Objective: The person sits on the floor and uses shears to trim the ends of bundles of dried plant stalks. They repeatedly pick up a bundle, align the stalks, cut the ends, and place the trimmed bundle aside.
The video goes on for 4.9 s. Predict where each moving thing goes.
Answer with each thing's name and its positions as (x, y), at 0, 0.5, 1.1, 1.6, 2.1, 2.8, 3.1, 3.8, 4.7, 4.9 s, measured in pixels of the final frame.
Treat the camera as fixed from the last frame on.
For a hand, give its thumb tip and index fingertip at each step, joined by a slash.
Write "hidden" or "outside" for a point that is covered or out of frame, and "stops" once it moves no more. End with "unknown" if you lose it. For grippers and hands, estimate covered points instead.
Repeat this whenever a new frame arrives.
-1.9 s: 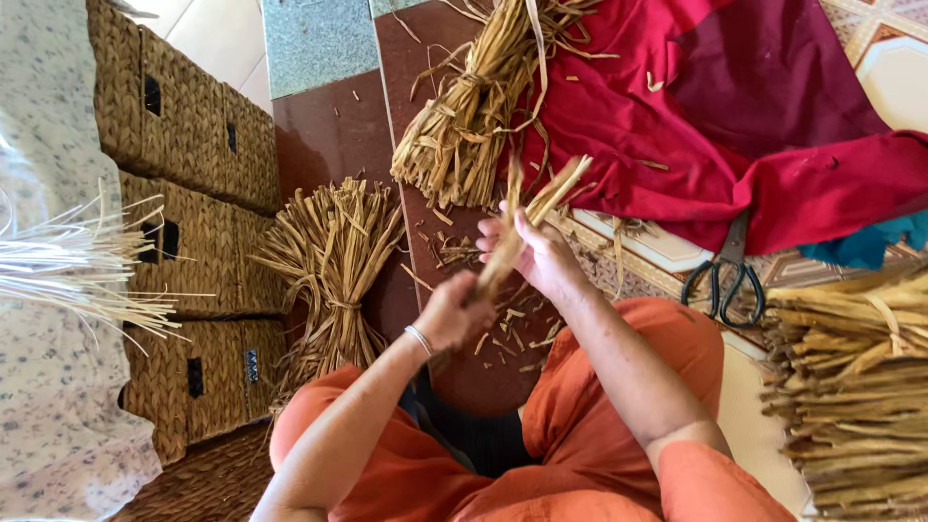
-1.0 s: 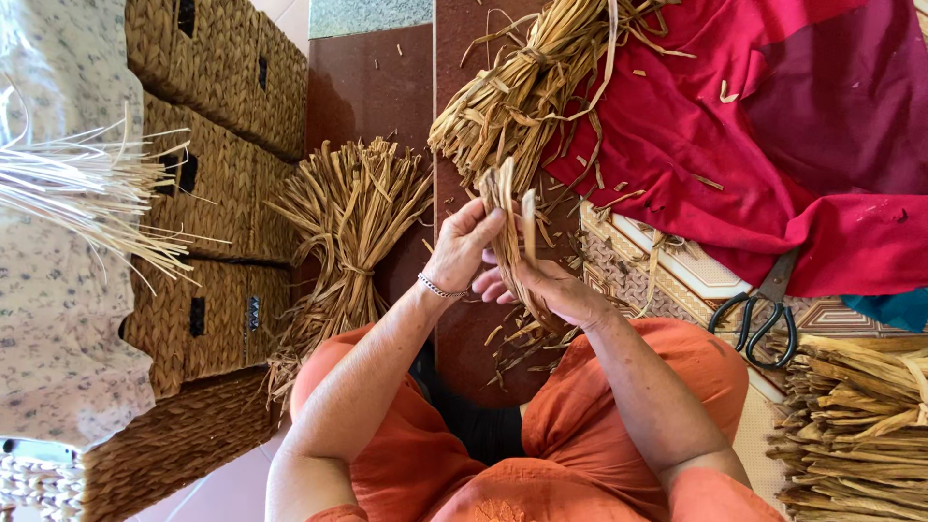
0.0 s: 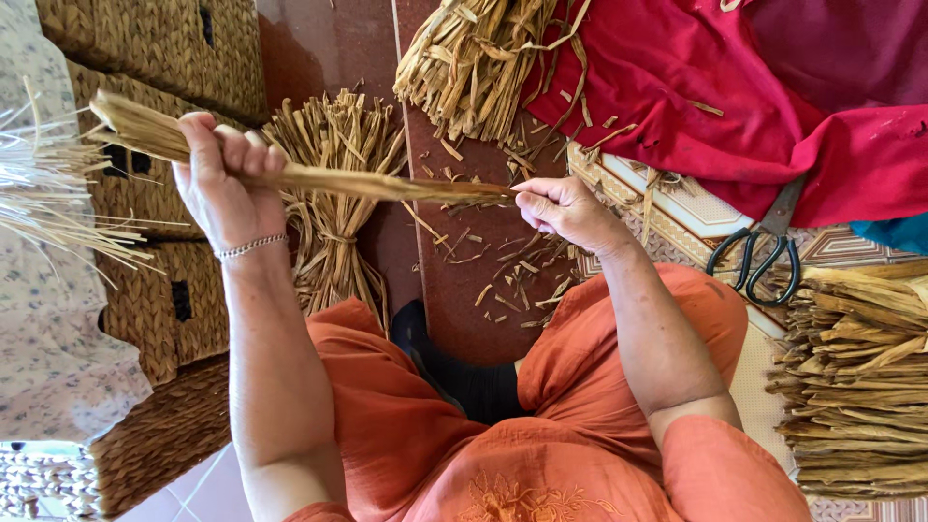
black-handled metal shears: (764, 239) (764, 239) (764, 239) (681, 300) (722, 349) (363, 395) (292, 419) (353, 389) (476, 334) (387, 367)
small handful of dried stalks: (290, 174) (447, 234) (354, 247) (217, 302) (164, 308) (139, 341) (136, 349) (155, 347) (165, 342) (182, 330)
left hand: (181, 115)/(210, 125) (460, 256)/(464, 247) (372, 233)/(381, 238) (241, 282)/(246, 271) (183, 278)/(181, 282) (149, 311)/(155, 310) (145, 320)/(145, 309) (173, 331)/(183, 318) (190, 330)/(193, 332) (214, 328)/(200, 286)
right hand: (518, 197)/(504, 201) (460, 240)/(455, 236) (615, 222)/(620, 214) (646, 335)/(696, 304) (721, 342)/(701, 344) (323, 462)/(346, 374) (225, 493)/(261, 405) (298, 448)/(331, 362) (469, 407)/(408, 343) (321, 463)/(370, 336)

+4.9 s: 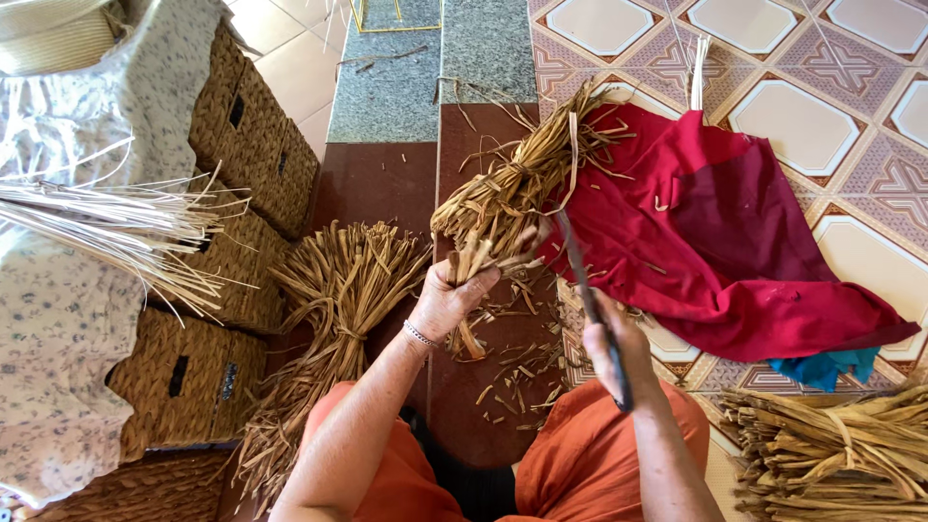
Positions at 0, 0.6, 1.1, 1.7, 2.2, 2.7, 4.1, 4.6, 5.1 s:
black-handled metal shears: (593, 312) (579, 316) (582, 306) (581, 334) (540, 357) (534, 359) (543, 360) stops
small handful of dried stalks: (470, 278) (481, 277) (486, 275) (462, 269) (455, 252) (487, 283) hidden hidden hidden
tied bundle of dried stalks: (513, 177) (513, 177) (513, 177) (513, 177) (513, 177) (513, 177) (513, 177) (513, 177) (528, 165)
left hand: (493, 278)/(496, 251) (500, 280)/(506, 263) (507, 281)/(509, 265) (493, 253)/(494, 259) (476, 228)/(482, 241) (512, 270)/(515, 272) (577, 362)/(588, 339) (532, 258)/(518, 227) (536, 203)/(493, 157)
right hand: (596, 328)/(589, 290) (567, 338)/(583, 287) (591, 318)/(581, 293) (571, 324)/(568, 343) (543, 362)/(559, 337) (533, 357)/(538, 350) (913, 490)/outside (661, 270)/(663, 264) (603, 243)/(597, 246)

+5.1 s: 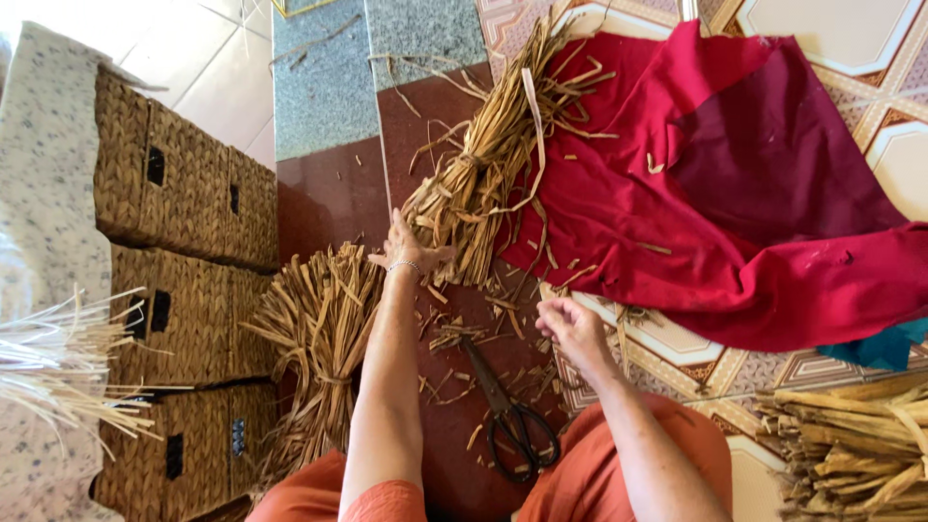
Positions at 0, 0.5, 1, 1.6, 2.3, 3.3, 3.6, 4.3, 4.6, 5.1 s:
tied bundle of dried stalks: (471, 171) (490, 165) (588, 286) (539, 254) (543, 261) (424, 319) (385, 326) (448, 357) (444, 363) (429, 366)
left hand: (457, 254)/(392, 205) (460, 283)/(425, 269) (459, 505)/(446, 462) (352, 463)/(348, 418) outside (247, 461)/(288, 396) (262, 474)/(270, 406) (294, 482)/(323, 415) (300, 481)/(326, 416) outside/(340, 472)
right hand: (542, 307)/(537, 308) (561, 311)/(553, 319) (559, 403)/(559, 360) (431, 417)/(423, 361) (475, 388)/(471, 341) (356, 521)/(344, 459) outside (389, 479)/(392, 448) (399, 483)/(395, 455) (385, 505)/(380, 473)

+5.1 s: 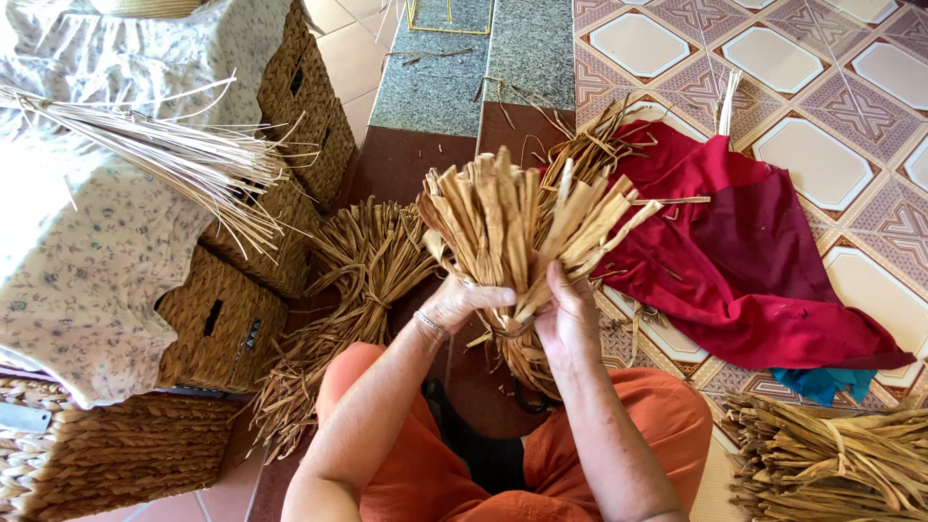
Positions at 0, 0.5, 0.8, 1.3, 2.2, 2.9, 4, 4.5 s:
black-handled metal shears: (531, 397) (531, 397) (531, 397) (535, 347) (584, 279) (592, 278) (588, 286) (570, 297)
tied bundle of dried stalks: (519, 264) (481, 250) (349, 208) (415, 242) (471, 257) (481, 260) (495, 275) (493, 261)
left hand: (508, 297)/(513, 253) (474, 250)/(473, 255) (365, 215)/(354, 207) (423, 227)/(414, 217) (487, 266)/(479, 248) (492, 274)/(484, 257) (499, 280)/(486, 282) (502, 270)/(498, 252)
right hand: (557, 264)/(549, 254) (549, 257)/(524, 253) (536, 320)/(537, 315) (535, 385)/(543, 360) (570, 311)/(547, 274) (566, 309)/(555, 275) (564, 316)/(562, 279) (557, 338)/(540, 297)

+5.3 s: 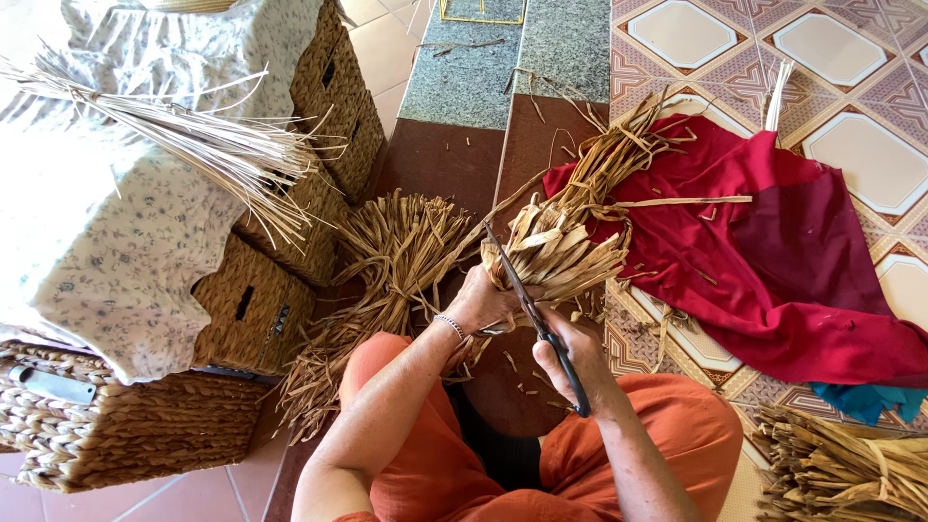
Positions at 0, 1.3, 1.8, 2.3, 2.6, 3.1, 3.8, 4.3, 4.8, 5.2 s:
black-handled metal shears: (538, 322) (557, 336) (559, 321) (568, 319) (569, 309) (568, 313) (565, 319) (565, 326) (556, 318) (558, 307)
tied bundle of dried stalks: (534, 268) (496, 262) (501, 264) (499, 266) (500, 267) (500, 271) (506, 270) stops
left hand: (539, 298)/(533, 274) (494, 254)/(478, 239) (501, 263)/(493, 241) (511, 270)/(501, 242) (514, 274)/(504, 245) (512, 276)/(509, 253) (503, 263)/(493, 241) (502, 260)/(471, 240) (503, 262)/(494, 245) (508, 268)/(507, 249)
right hand: (539, 346)/(535, 305) (563, 366)/(547, 318) (568, 339)/(544, 304) (569, 345)/(557, 296) (568, 335)/(562, 294) (570, 326)/(549, 307) (578, 332)/(545, 309) (567, 364)/(555, 309) (563, 334)/(541, 302) (566, 328)/(545, 297)

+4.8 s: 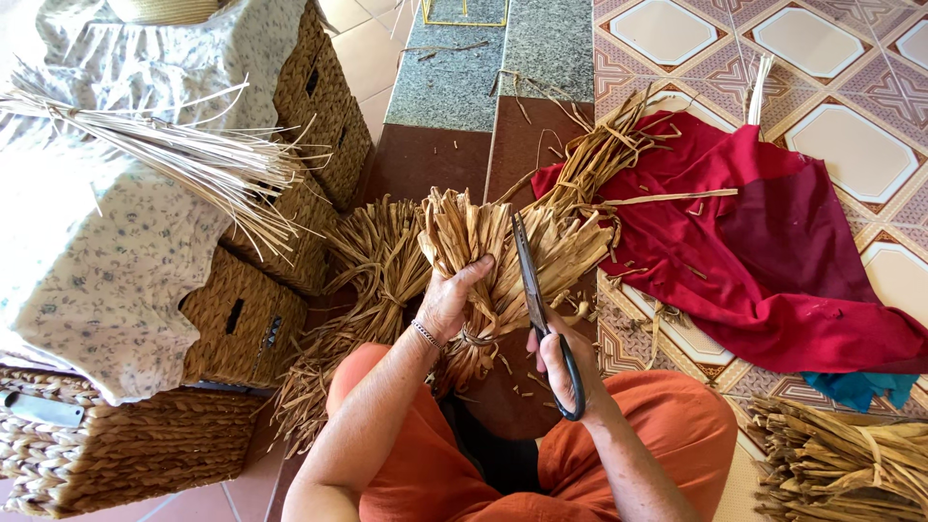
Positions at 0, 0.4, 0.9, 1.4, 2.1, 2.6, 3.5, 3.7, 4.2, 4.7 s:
black-handled metal shears: (542, 319) (544, 307) (569, 307) (597, 292) (583, 284) (550, 314) (571, 309) (619, 303) (542, 345) (515, 334)
tied bundle of dried stalks: (493, 273) (495, 276) (485, 276) (481, 287) (475, 273) (456, 273) (455, 271) (427, 264) (394, 273) (371, 280)
left hand: (489, 265)/(480, 248) (494, 270)/(492, 251) (477, 266)/(470, 244) (458, 269)/(452, 250) (491, 294)/(487, 264) (482, 286)/(475, 258) (474, 280)/(468, 254) (441, 267)/(436, 246) (395, 279)/(410, 271) (354, 287)/(385, 258)
right hand: (549, 335)/(528, 303) (552, 329)/(532, 298) (578, 327)/(548, 300) (554, 306)/(554, 296) (540, 302)/(556, 274) (541, 337)/(548, 291) (568, 331)/(551, 303) (632, 326)/(595, 292) (533, 348)/(536, 332) (535, 339)/(497, 332)

